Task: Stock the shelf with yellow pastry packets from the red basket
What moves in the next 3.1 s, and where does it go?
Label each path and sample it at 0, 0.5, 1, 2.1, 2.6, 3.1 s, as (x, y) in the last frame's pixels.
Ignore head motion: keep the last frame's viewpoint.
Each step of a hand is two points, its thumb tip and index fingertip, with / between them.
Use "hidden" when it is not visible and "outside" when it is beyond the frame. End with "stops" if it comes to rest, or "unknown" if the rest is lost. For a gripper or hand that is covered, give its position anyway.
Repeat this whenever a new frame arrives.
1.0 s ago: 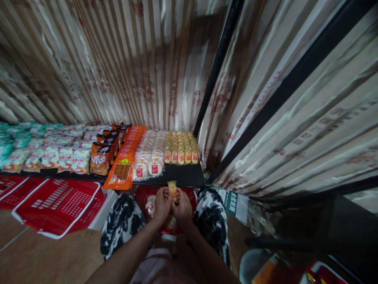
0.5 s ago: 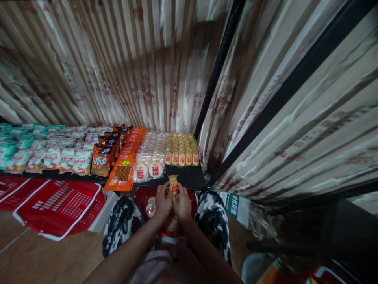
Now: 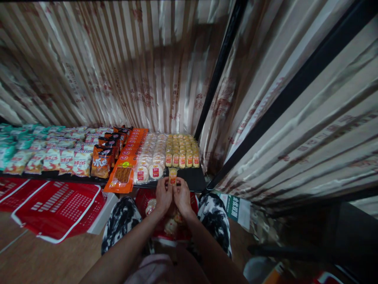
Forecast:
yellow pastry packet: (173, 177) (172, 172) (171, 168) (170, 163) stops
left hand: (170, 184)/(170, 180) (169, 182)/(170, 176) (170, 179)/(172, 174) (171, 175)/(173, 170) stops
right hand: (176, 186)/(175, 180) (175, 180)/(174, 176) (174, 174)/(173, 171) (174, 174)/(173, 165) stops

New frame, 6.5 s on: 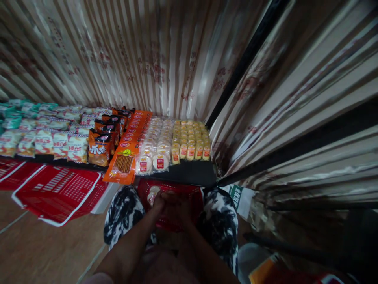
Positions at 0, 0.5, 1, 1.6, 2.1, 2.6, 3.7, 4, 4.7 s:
yellow pastry packet: hidden (170, 199) (170, 202) (171, 204) (176, 202) (178, 195) (186, 178) (187, 174) (187, 165)
left hand: (164, 197)/(163, 191) (163, 201)/(166, 199) (163, 200)/(166, 200) (165, 196)/(167, 194) (173, 193)/(172, 192) (174, 197)/(174, 189) (180, 186)/(183, 180) (181, 183)/(184, 178) (183, 174)/(185, 170)

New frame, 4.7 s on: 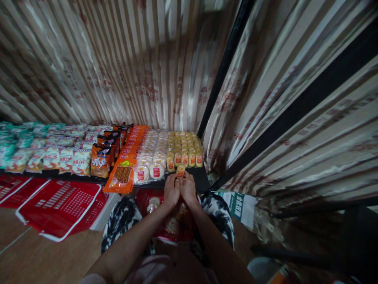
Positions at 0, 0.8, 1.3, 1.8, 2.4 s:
yellow pastry packet: (181, 172) (178, 165) stops
left hand: (176, 180)/(179, 177) (177, 174)/(179, 171) (177, 175)/(179, 171) (174, 173)/(174, 166) (175, 175)/(175, 168)
right hand: (182, 178)/(182, 171) (182, 173)/(182, 163) stops

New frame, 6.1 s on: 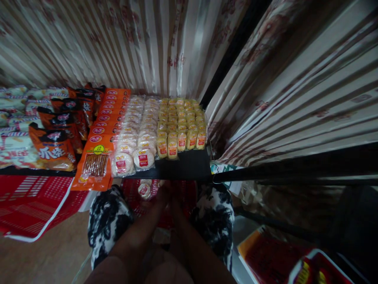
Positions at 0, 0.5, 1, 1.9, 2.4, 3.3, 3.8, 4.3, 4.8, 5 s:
yellow pastry packet: hidden hidden (164, 189) (165, 194) (168, 192) (177, 188) (181, 180) (185, 171) (186, 159) (185, 156)

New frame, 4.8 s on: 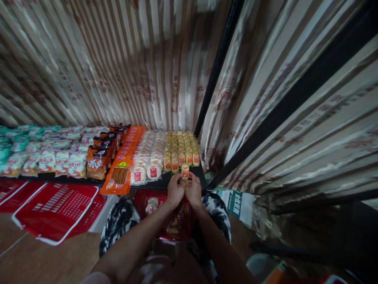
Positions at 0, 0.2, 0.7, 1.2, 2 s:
yellow pastry packet: (185, 171) (184, 169) (183, 165) stops
right hand: (187, 180)/(187, 173) (187, 178)/(187, 170) (186, 174)/(186, 166) (186, 175)/(187, 164) (185, 177)/(185, 168)

